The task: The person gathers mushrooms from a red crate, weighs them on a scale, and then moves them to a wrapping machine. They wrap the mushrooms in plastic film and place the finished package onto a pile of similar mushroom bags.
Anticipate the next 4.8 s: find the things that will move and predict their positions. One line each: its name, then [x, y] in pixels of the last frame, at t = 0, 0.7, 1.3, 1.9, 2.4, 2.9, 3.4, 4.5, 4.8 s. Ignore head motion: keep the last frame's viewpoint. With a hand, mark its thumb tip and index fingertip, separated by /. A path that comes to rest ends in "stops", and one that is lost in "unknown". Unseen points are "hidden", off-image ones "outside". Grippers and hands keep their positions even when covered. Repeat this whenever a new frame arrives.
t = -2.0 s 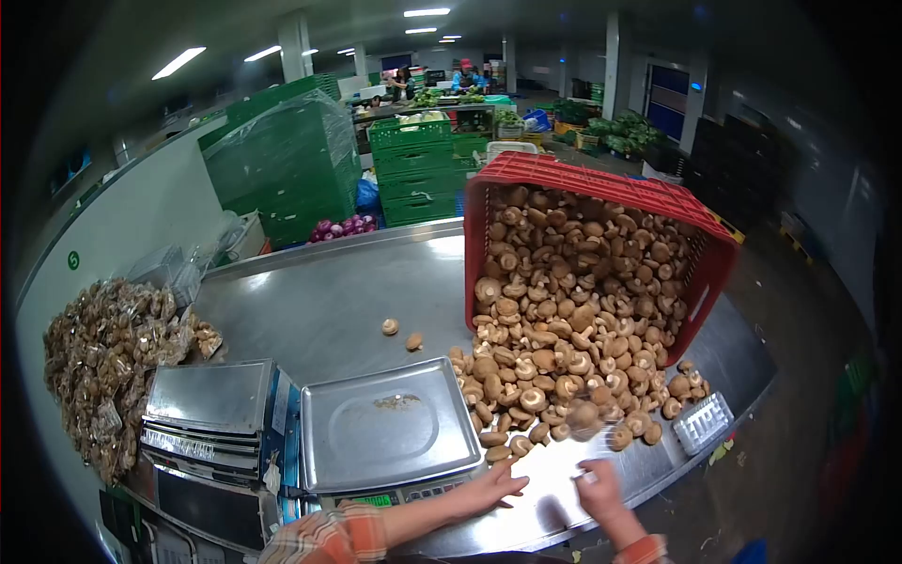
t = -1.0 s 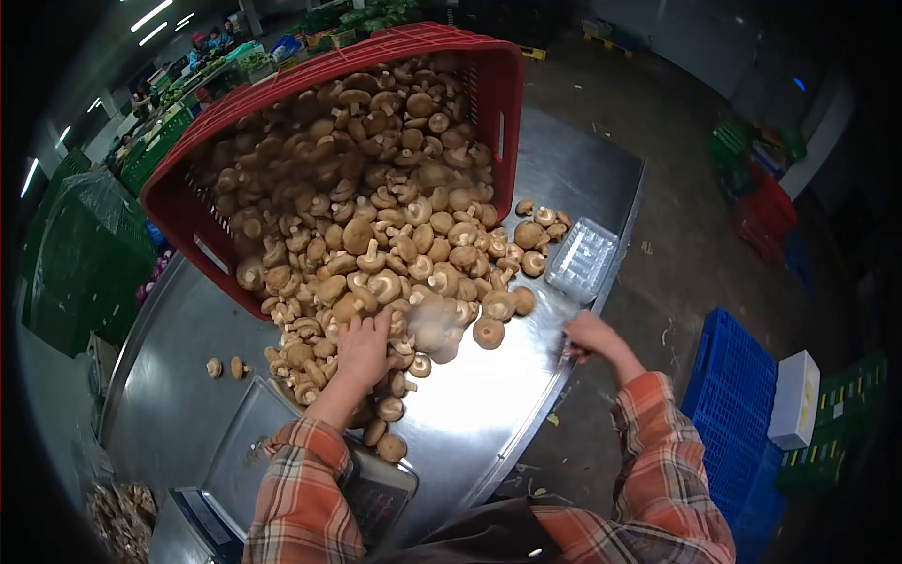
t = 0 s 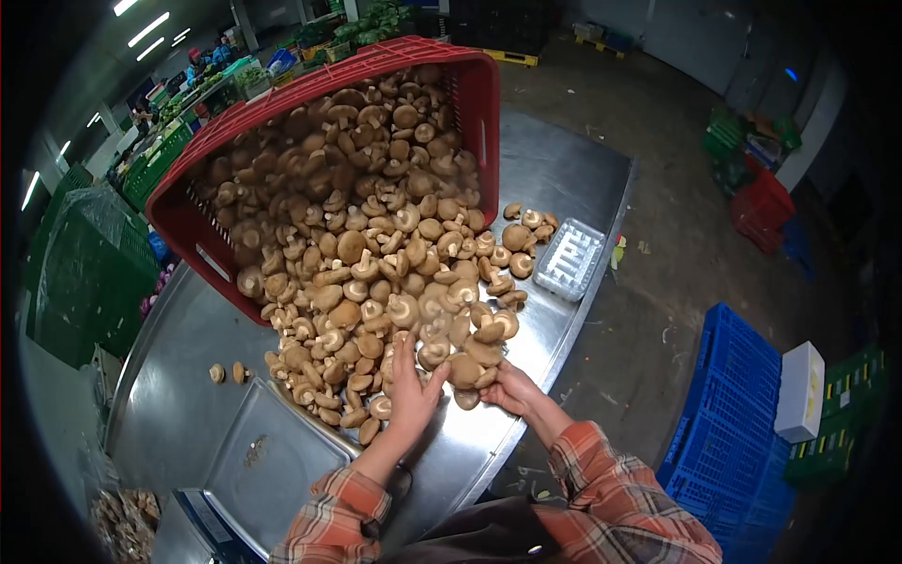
clear tray of mushrooms: [465, 360] [322, 454] [265, 481] stops
round brown mushroom: hidden hidden hidden [366, 558] [366, 558] [395, 550] [399, 545] outside outside
round brown mushroom: hidden [474, 426] [474, 426] [474, 426] [474, 426] [474, 426] [474, 426] [463, 430] [437, 417]
left hand: [446, 366]/[409, 333] [278, 460]/[265, 444] [234, 505]/[221, 495] [217, 502]/[209, 490] [205, 528]/[199, 516] [215, 531]/[208, 522] [240, 505]/[234, 499] outside [403, 554]/[406, 546]
right hand: [484, 366]/[478, 356] [337, 469]/[328, 464] [295, 509]/[291, 508] [262, 485]/[257, 472] outside/[318, 552] [395, 547]/[395, 540] [403, 545]/[397, 535] [456, 462]/[453, 450] [418, 452]/[412, 426]

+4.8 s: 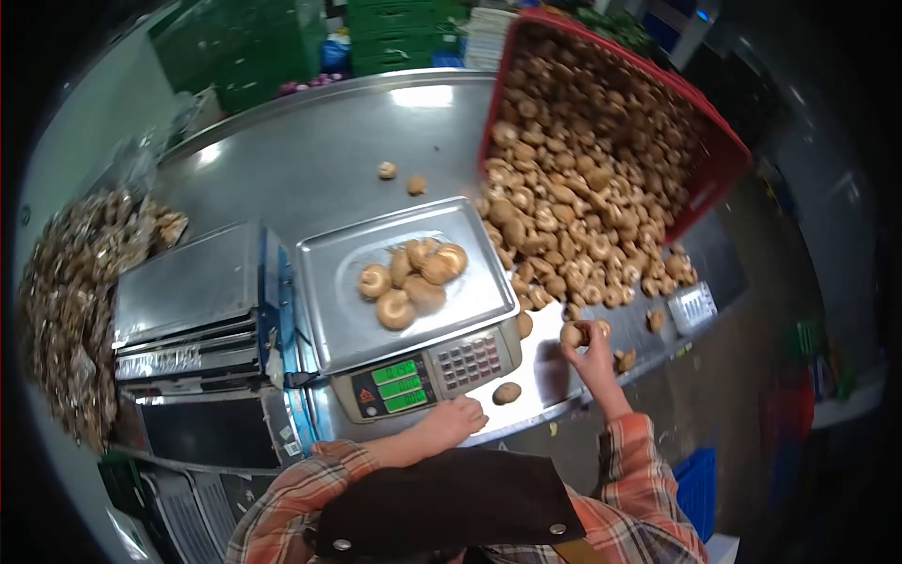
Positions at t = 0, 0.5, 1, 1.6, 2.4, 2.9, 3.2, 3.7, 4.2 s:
clear tray of mushrooms: [411, 279] [411, 279] [411, 279] [411, 279] [408, 292] [174, 279] [153, 303] [137, 309] [137, 309]
round brown mushroom: [464, 421] [443, 438] [480, 430] [573, 319] hidden hidden hidden hidden hidden
round brown mushroom: [572, 334] [388, 287] [387, 283] [387, 283] hidden hidden hidden hidden hidden
left hand: [470, 427]/[481, 420] [437, 440]/[444, 422] [425, 456]/[433, 454] [388, 414]/[397, 413] [374, 284]/[357, 276] [138, 271]/[155, 261] [121, 295]/[134, 286] [108, 341]/[109, 347] [123, 367]/[121, 369]
right hand: [561, 345]/[574, 322] [398, 310]/[393, 274] [467, 439]/[472, 427] [568, 323]/[573, 317] [467, 284]/[466, 285] [210, 270]/[221, 264] [186, 299]/[193, 292] [190, 335]/[199, 333] [179, 355]/[186, 360]

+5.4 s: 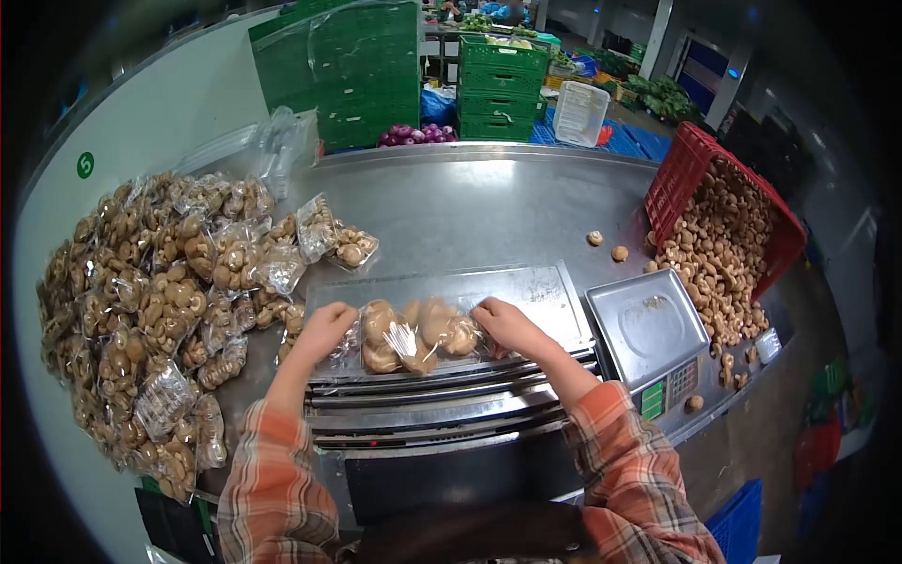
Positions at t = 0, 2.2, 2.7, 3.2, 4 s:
clear tray of mushrooms: [416, 336] [310, 465] [148, 350] [89, 270] hidden
sheet of plastic film: [409, 340] [317, 461] hidden hidden hidden
left hand: [352, 316]/[350, 304] [269, 454]/[294, 448] unknown
right hand: [479, 308]/[477, 316] [426, 504]/[437, 514] unknown

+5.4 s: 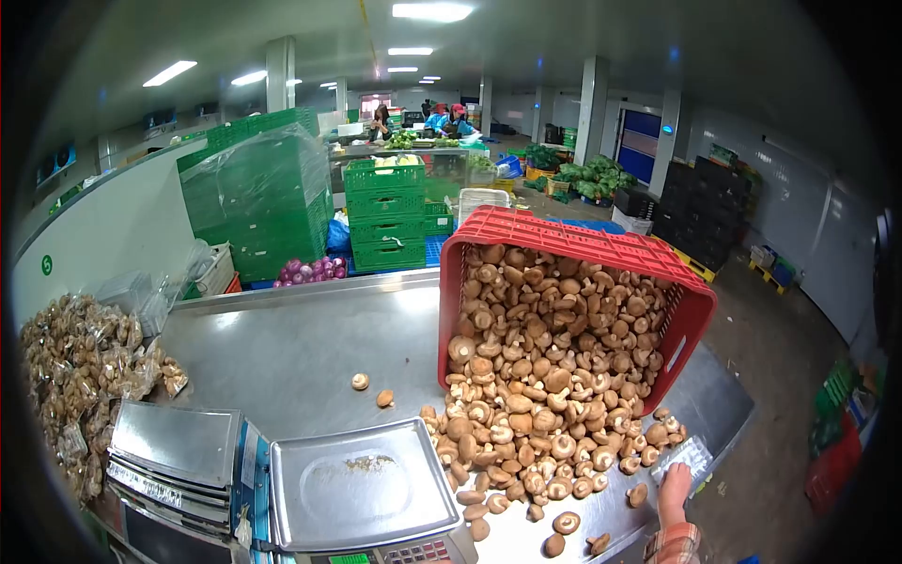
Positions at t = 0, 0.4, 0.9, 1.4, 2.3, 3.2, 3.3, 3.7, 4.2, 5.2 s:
clear tray of mushrooms: [682, 462] [475, 520] outside [584, 539] [566, 509] [374, 505] [367, 504] [364, 498] [343, 508] [331, 499]
left hand: outside [481, 546]/[484, 536] outside/[563, 552] [556, 509]/[564, 489] [566, 503]/[565, 496] [339, 481]/[343, 481] [337, 483]/[333, 478] [335, 481]/[343, 483] [247, 486]/[264, 480] [291, 503]/[294, 473]
right hand: [666, 475]/[669, 473] outside outside [620, 535]/[622, 537] [574, 523]/[572, 515] [375, 531]/[372, 525] [372, 535]/[368, 540] [349, 521]/[349, 508] [462, 554]/[464, 550] [399, 498]/[402, 496]

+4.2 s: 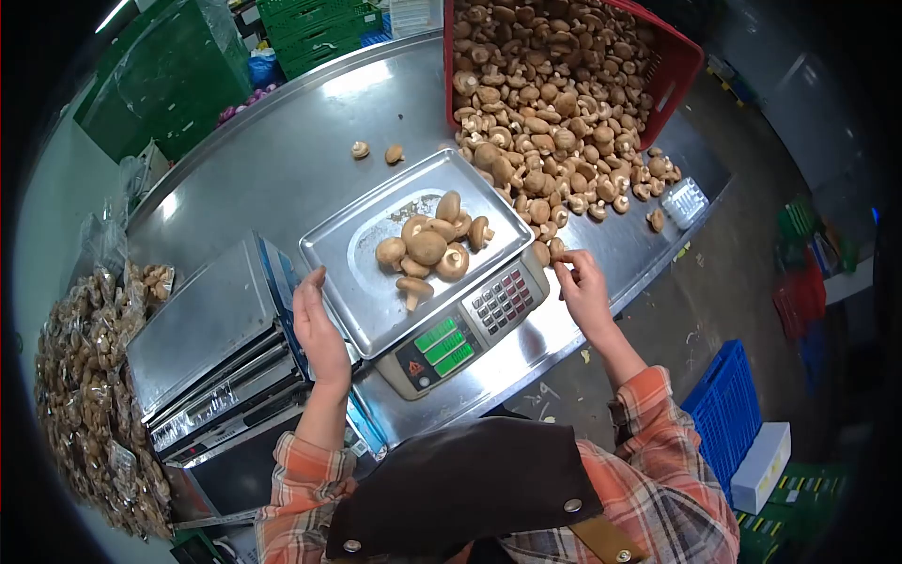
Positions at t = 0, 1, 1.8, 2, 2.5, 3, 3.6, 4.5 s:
clear tray of mushrooms: [431, 248] [407, 251] [159, 362] [155, 365] [168, 356] [160, 363] stops
sheet of plastic film: hidden hidden hidden hidden hidden [191, 416] [184, 421] [174, 357]
left hand: [308, 287]/[322, 271] [367, 278]/[349, 248] [143, 380]/[139, 362] [142, 422]/[135, 410] [138, 362]/[140, 352] [126, 392]/[132, 385] [155, 432]/[162, 438] [141, 354]/[146, 354]
right hand: [560, 265]/[558, 261] [480, 218]/[477, 219] [188, 337]/[200, 332] [209, 349]/[216, 337] [163, 336]/[178, 313] [200, 344]/[209, 330] [218, 396]/[231, 399] [185, 320]/[194, 315]

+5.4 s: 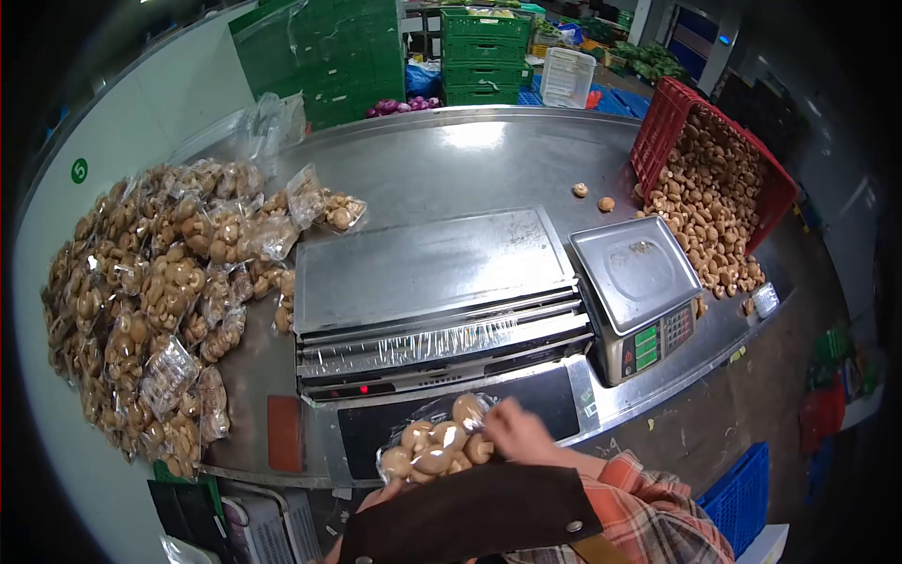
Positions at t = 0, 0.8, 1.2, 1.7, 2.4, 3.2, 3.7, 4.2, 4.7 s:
clear tray of mushrooms: [440, 444] [407, 471] [294, 409] hidden hidden hidden hidden hidden hidden
clear plastic tray: hidden hidden hidden hidden [784, 286] [767, 288] [753, 284] [734, 286] [739, 285]
small pale mushroom: [579, 189] [579, 189] [579, 189] [579, 189] [579, 189] [583, 194] [607, 198] [632, 203] hidden
sheet of plastic film: [440, 444] [413, 467] [300, 407] hidden hidden hidden hidden hidden hidden
left hand: [383, 461]/[388, 465] [344, 466]/[391, 465] [267, 421]/[280, 421] [230, 265]/[256, 259] [696, 307]/[692, 309] [612, 205]/[596, 193] [609, 202]/[602, 196] [645, 196]/[640, 197] [707, 248]/[708, 241]
right hand: [488, 420]/[497, 413] [470, 423]/[449, 431] [404, 445]/[400, 444] [453, 425]/[458, 436] [707, 307]/[710, 291] [760, 304]/[762, 301] [749, 311]/[752, 310] [731, 319]/[729, 299] [741, 307]/[739, 302]

